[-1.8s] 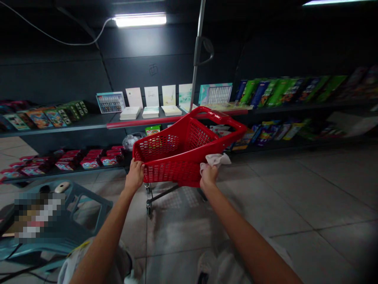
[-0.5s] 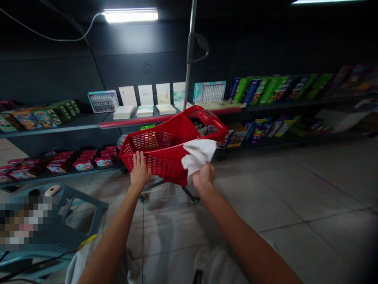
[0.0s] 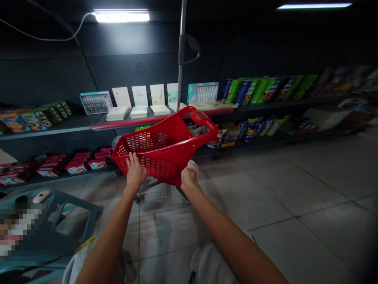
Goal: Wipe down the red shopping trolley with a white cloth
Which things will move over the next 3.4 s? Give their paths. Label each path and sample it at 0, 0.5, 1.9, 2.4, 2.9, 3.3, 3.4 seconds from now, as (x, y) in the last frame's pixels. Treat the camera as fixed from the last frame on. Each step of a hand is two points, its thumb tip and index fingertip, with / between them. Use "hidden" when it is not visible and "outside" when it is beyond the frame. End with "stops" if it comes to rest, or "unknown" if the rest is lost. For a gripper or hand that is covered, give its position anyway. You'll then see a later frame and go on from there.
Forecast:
red shopping trolley: (164, 150) (163, 150) hidden (136, 154) (134, 155) (139, 154) (139, 154)
white cloth: (194, 153) (196, 150) (156, 158) (148, 164) (139, 170) (142, 172) (144, 171)

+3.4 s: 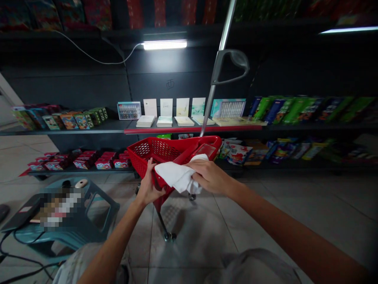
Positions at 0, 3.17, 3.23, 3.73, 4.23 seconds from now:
red shopping trolley: (170, 159) (166, 171) (165, 170) (163, 169) (168, 163)
white cloth: (179, 175) (226, 172) (221, 167) (172, 121) (149, 152)
left hand: (165, 188)/(156, 163) (170, 192)/(177, 178) (163, 188)/(171, 179) (131, 166)/(138, 170) (149, 173)/(149, 160)
right hand: (190, 173)/(181, 171) (236, 170)/(228, 165) unknown

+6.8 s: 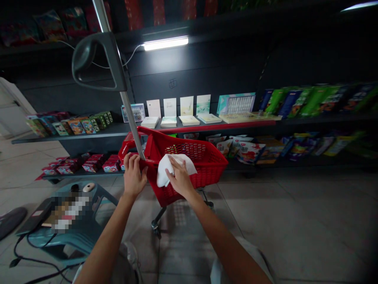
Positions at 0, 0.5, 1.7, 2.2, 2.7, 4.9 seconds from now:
white cloth: (174, 168) (186, 164) hidden hidden hidden (190, 170)
right hand: (166, 170)/(165, 158) (190, 155)/(186, 154) unknown

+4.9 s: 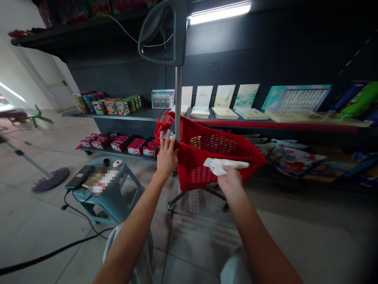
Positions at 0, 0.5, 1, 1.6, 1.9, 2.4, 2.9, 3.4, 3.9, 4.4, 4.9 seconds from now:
red shopping trolley: (207, 154) (210, 155) (211, 154) (213, 153) (212, 153) (213, 155) (214, 156) (206, 159) (198, 162) (195, 165) (200, 163)
white cloth: (223, 166) (221, 186) (222, 169) (223, 147) (220, 154) (226, 156) (227, 160) (237, 173) (231, 183) (219, 190) (213, 193)
left hand: (176, 149)/(178, 137) (181, 158)/(162, 143) (185, 161)/(171, 143) (192, 170)/(197, 150) (190, 170)/(197, 151) (188, 170)/(190, 150) (181, 169)/(181, 148) (175, 164)/(166, 147) (195, 168)/(174, 159) (187, 166)/(165, 156) (189, 163)/(171, 151)
right hand: (221, 165)/(224, 160) (215, 176)/(217, 178) unknown

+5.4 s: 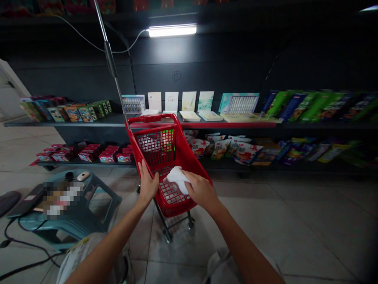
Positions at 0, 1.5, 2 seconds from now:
white cloth: (178, 179) (157, 195) (171, 198)
left hand: (157, 173)/(144, 159) (149, 174)/(152, 163) (148, 175)/(153, 165)
right hand: (185, 183)/(178, 173) (163, 197)/(160, 200) (177, 195)/(176, 200)

